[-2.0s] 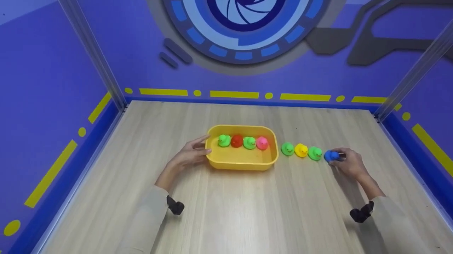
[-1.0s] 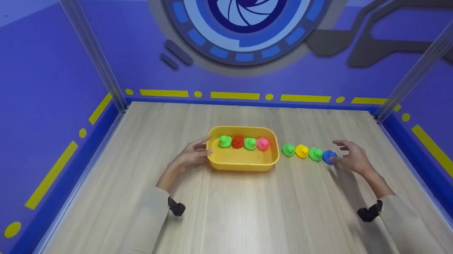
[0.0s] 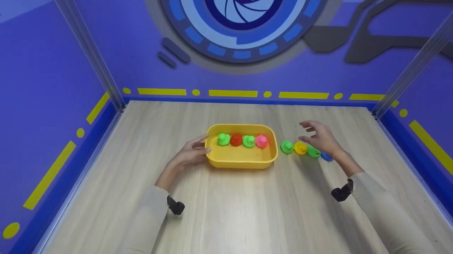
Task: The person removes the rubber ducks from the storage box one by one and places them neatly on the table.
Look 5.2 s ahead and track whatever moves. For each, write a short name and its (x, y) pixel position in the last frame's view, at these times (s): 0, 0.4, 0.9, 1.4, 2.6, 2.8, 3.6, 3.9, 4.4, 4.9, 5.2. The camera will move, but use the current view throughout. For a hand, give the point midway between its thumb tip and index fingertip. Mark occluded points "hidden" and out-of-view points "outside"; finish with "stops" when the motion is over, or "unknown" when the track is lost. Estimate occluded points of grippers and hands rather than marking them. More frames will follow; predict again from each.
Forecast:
pink rubber duck: (261, 142) (261, 142) (261, 142) (261, 141) (256, 151) (255, 151) (269, 144) (278, 140) (295, 137) (306, 142) (317, 142)
right hand: (302, 134) (284, 133) (266, 137) (261, 141) (258, 154) (256, 153) (270, 146) (279, 143) (296, 139) (307, 145) (318, 145)

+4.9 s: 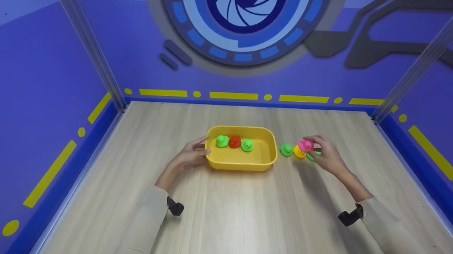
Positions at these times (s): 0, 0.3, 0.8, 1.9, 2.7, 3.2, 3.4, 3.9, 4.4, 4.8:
pink rubber duck: (306, 145) (317, 146) (334, 148) (342, 159) stops
right hand: (306, 148) (317, 148) (335, 149) (342, 161) (346, 157) (336, 147) (327, 144) (304, 138) (283, 133) (267, 133)

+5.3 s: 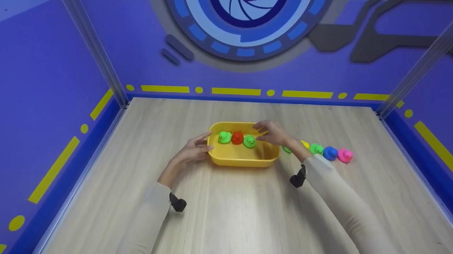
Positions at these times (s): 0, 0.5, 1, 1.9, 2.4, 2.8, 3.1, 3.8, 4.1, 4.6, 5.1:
green rubber duck: (250, 141) (249, 142) (250, 144) (252, 140) (259, 136) (271, 130) (285, 127) (322, 130) (337, 134) (349, 139) (362, 147)
right hand: (257, 136) (253, 144) (251, 148) (255, 142) (262, 138) (273, 133) (286, 130) (323, 133) (338, 137) (351, 142) (364, 149)

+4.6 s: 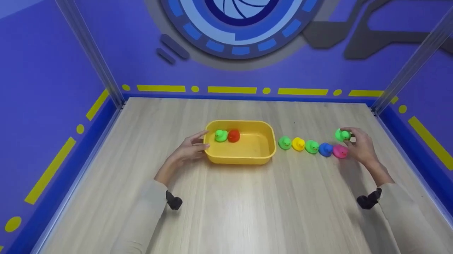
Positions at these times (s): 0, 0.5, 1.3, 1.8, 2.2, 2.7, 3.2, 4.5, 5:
green rubber duck: (343, 135) (356, 142) (355, 153) stops
right hand: (346, 138) (359, 145) (358, 157) (356, 156) (349, 148) (317, 132) (288, 124) (235, 138) (237, 146)

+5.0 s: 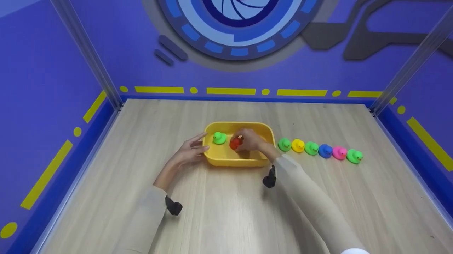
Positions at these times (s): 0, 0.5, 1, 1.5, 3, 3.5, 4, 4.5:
red rubber duck: (236, 143) (239, 145) (244, 139) (246, 134) (283, 126) (298, 129) (315, 132) (333, 135)
right hand: (236, 148) (240, 150) (244, 143) (247, 138) (284, 129) (299, 132) (316, 135) (335, 138)

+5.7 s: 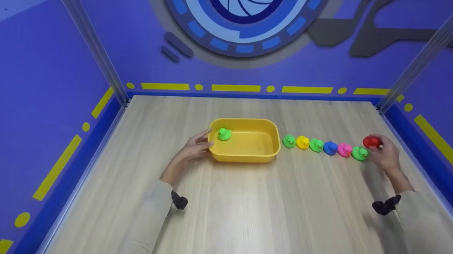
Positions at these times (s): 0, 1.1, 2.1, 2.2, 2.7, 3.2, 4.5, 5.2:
red rubber duck: (372, 143) (375, 154) stops
right hand: (373, 144) (376, 157) (377, 157) (377, 156) (375, 147) (354, 134) (274, 122) (244, 128)

